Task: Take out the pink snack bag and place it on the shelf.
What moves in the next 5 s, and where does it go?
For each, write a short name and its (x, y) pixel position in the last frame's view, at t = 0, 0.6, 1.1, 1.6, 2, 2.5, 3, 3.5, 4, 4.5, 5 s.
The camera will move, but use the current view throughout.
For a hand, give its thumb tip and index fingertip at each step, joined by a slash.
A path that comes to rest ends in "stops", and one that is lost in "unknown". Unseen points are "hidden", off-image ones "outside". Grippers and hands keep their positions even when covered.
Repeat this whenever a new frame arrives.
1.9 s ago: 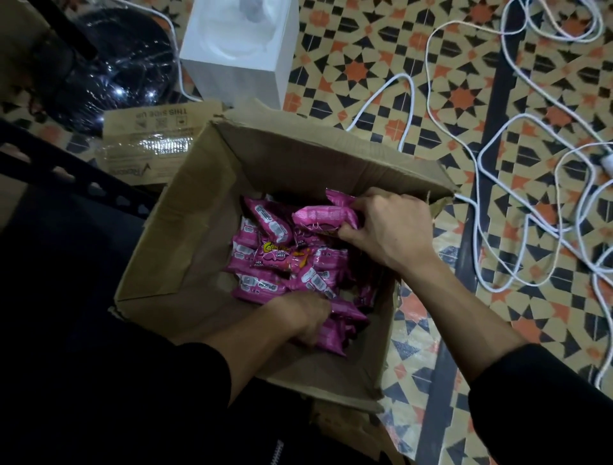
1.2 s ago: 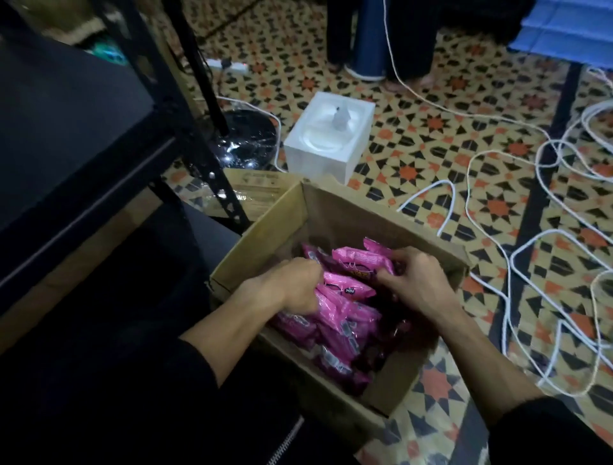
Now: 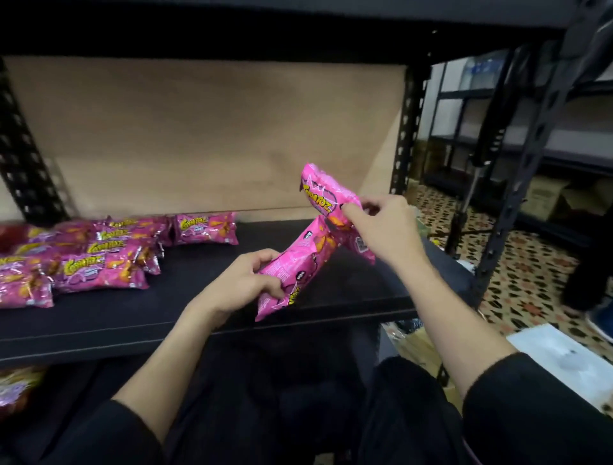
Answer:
pink Corntoz snack bag: (287, 276) (272, 227) (241, 210) (215, 199) (194, 203) (192, 225) (194, 230) (194, 228) (186, 223) stops
pink Corntoz snack bag: (314, 247) (291, 240) (267, 234) (267, 234) (267, 234) (267, 234) (267, 234) (267, 234) (267, 234) (251, 247) (224, 253)
pink Corntoz snack bag: (328, 197) (328, 238) (325, 233) (335, 240) stops
pink Corntoz snack bag: (356, 240) (359, 225) (367, 222) (357, 225) stops
left hand: (282, 300)/(292, 275) (278, 243)/(281, 250) (246, 218)/(257, 222) (203, 183)/(213, 205) (187, 204)/(186, 203) (182, 228)/(179, 219) (185, 226)/(177, 216) (185, 224)/(179, 212) (208, 229)/(205, 227) (225, 261)/(226, 257) (221, 248)/(230, 260)
right hand: (347, 206)/(353, 224) (339, 241)/(342, 229) (322, 229)/(329, 214) (236, 203)/(236, 197) (215, 206)/(218, 203) (203, 232)/(216, 228) (205, 235)/(211, 230) (213, 229)/(223, 226) (245, 231)/(255, 220) (249, 263)/(259, 235) (212, 274)/(232, 240)

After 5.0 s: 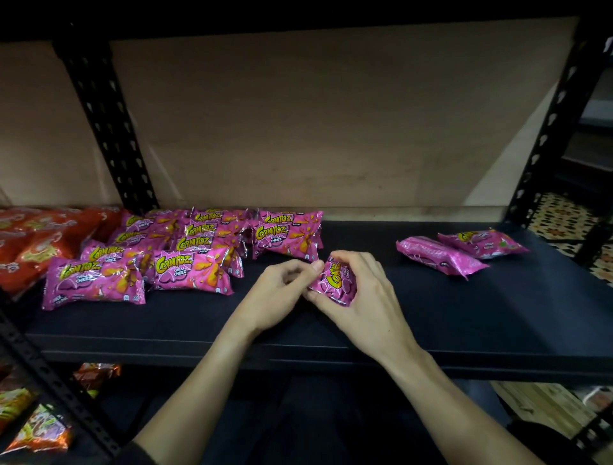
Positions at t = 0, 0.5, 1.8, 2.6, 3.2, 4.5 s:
pink Corntoz snack bag: (334, 281) (316, 273) (277, 256) (282, 255) (283, 249) (283, 249)
pink Corntoz snack bag: (441, 257) (441, 257) (441, 257) (441, 257) (426, 249) (294, 275)
left hand: (320, 265)/(325, 275) (307, 279)/(309, 258) (266, 242)/(266, 229) (268, 236)/(266, 222) (308, 290)/(310, 281) (276, 261)/(269, 249)
right hand: (308, 294)/(330, 253) (344, 263)/(356, 233) (307, 262)/(313, 253) (310, 261)/(316, 249) (424, 269)/(431, 238) (314, 262)/(311, 257)

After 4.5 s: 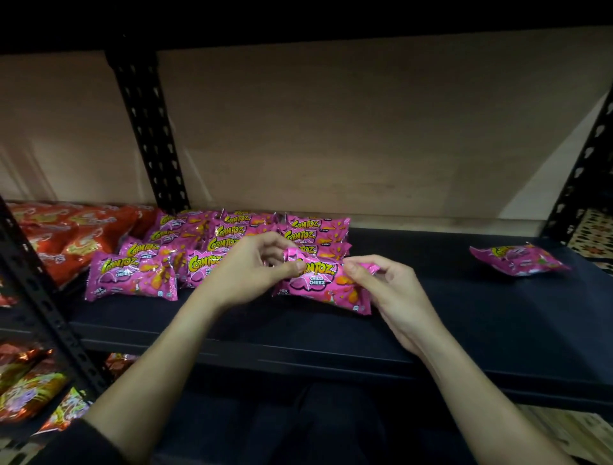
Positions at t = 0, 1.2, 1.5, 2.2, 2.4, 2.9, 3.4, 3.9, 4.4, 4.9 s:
pink Corntoz snack bag: (324, 281) (310, 280) (309, 282) (319, 285) stops
pink Corntoz snack bag: (518, 259) (518, 259) (518, 259) (518, 259) (518, 259) (520, 259) (467, 259) (452, 259) (413, 242) (402, 234)
left hand: (306, 266)/(299, 253) (287, 264)/(283, 236) (289, 262)/(285, 238) (317, 263)/(315, 245) (356, 264)/(356, 252) (442, 308)/(436, 287) (449, 277)/(447, 257) (456, 283)/(444, 249) (424, 265)/(404, 233) (410, 256)/(393, 226)
right hand: (346, 269)/(341, 264) (324, 280)/(335, 267) (325, 280)/(336, 264) (356, 271)/(361, 265) (405, 272)/(407, 270) (539, 278)/(541, 256) (479, 269)/(468, 252) (507, 276)/(503, 265) (494, 284)/(492, 275) (492, 284)/(490, 276)

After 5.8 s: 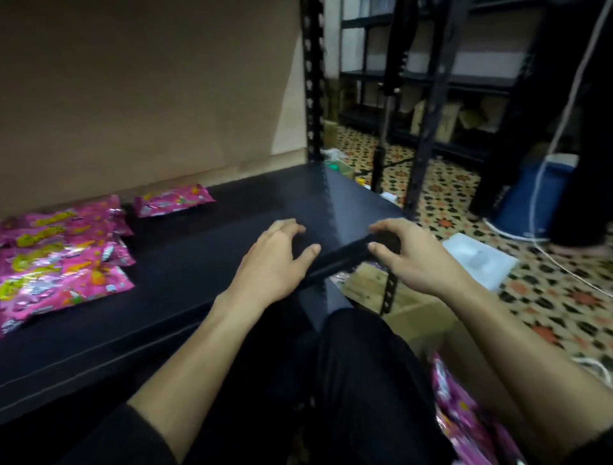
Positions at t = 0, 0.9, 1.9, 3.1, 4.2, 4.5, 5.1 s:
pink Corntoz snack bag: hidden hidden hidden (433, 428) (435, 323) (384, 265) (253, 204)
pink Corntoz snack bag: hidden hidden hidden (491, 444) (497, 338) (457, 267) (317, 185)
pink Corntoz snack bag: hidden hidden hidden (489, 417) (490, 299) (455, 219) (343, 184)
left hand: (317, 243)/(304, 224) (453, 363)/(440, 359) (444, 367)/(427, 370) (420, 423)/(424, 415) (427, 335)/(422, 332) (380, 276)/(367, 278) (260, 212)/(249, 215)
right hand: (369, 244)/(369, 229) (469, 419)/(478, 417) (457, 417)/(463, 418) (481, 410)/(493, 419) (480, 316)/(485, 319) (437, 232)/(446, 241) (327, 166)/(332, 178)

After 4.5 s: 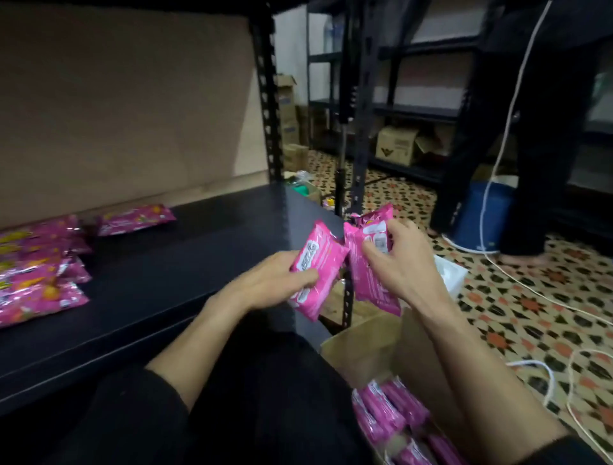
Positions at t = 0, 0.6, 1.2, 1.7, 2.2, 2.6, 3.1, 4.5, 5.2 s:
pink Corntoz snack bag: (317, 269) (192, 213) (166, 191) (142, 178) (117, 183) (114, 187) (115, 210) (89, 200) (89, 200)
pink Corntoz snack bag: hidden (246, 218) (227, 230) (227, 230) (227, 230) (227, 230) (227, 230) (214, 229) (158, 224)
pink Corntoz snack bag: (370, 267) (254, 198) (248, 206) (180, 183) stops
pink Corntoz snack bag: (377, 228) (287, 200) (280, 201) (269, 197) stops
left hand: (316, 280)/(309, 284) (212, 227)/(202, 231) (186, 210)/(177, 214) (150, 205)/(142, 173) (131, 200)/(121, 179) (112, 191)/(105, 179) (109, 214)/(102, 201) (139, 219)/(135, 209) (142, 192)/(151, 213)
right hand: (367, 241)/(376, 248) (278, 186)/(282, 197) (265, 192)/(296, 188) (196, 158)/(206, 173) (159, 199)/(165, 183) (146, 197)/(153, 183) (146, 221)/(160, 216) (177, 236)/(192, 211) (134, 231)/(140, 199)

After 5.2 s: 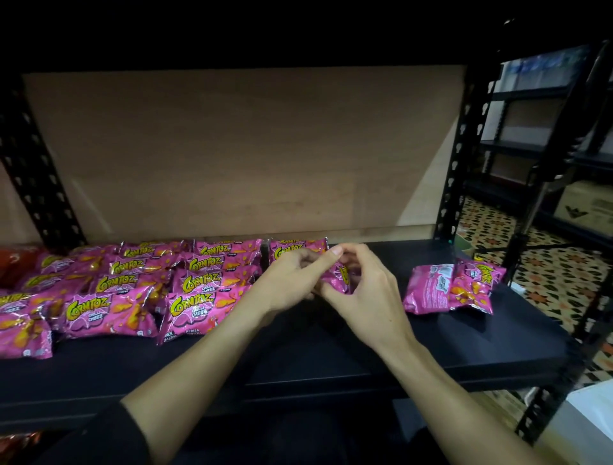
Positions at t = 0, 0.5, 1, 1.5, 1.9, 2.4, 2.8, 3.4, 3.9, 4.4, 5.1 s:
pink Corntoz snack bag: (336, 275) (317, 266) (305, 264) (300, 269) stops
pink Corntoz snack bag: (430, 289) (430, 289) (430, 289) (430, 289) (430, 289) (430, 289) (430, 289) (394, 300) (408, 271) (348, 285) (299, 292)
left hand: (338, 246)/(333, 263) (305, 262)/(303, 255) (287, 258)/(286, 248) (283, 258)/(285, 246) (284, 258)/(285, 242) (294, 255)/(290, 241) (328, 310)/(329, 297) (327, 325)/(326, 312) (323, 316)/(325, 303) (323, 255)/(291, 241) (284, 284)/(275, 264)
right hand: (320, 283)/(333, 252) (342, 264)/(353, 243) (322, 271)/(326, 262) (313, 274)/(320, 271) (310, 271)/(322, 267) (328, 272)/(337, 265) (393, 289)/(394, 273) (399, 316)/(391, 293) (437, 265)/(435, 257) (384, 271)/(375, 265) (322, 285)/(331, 272)

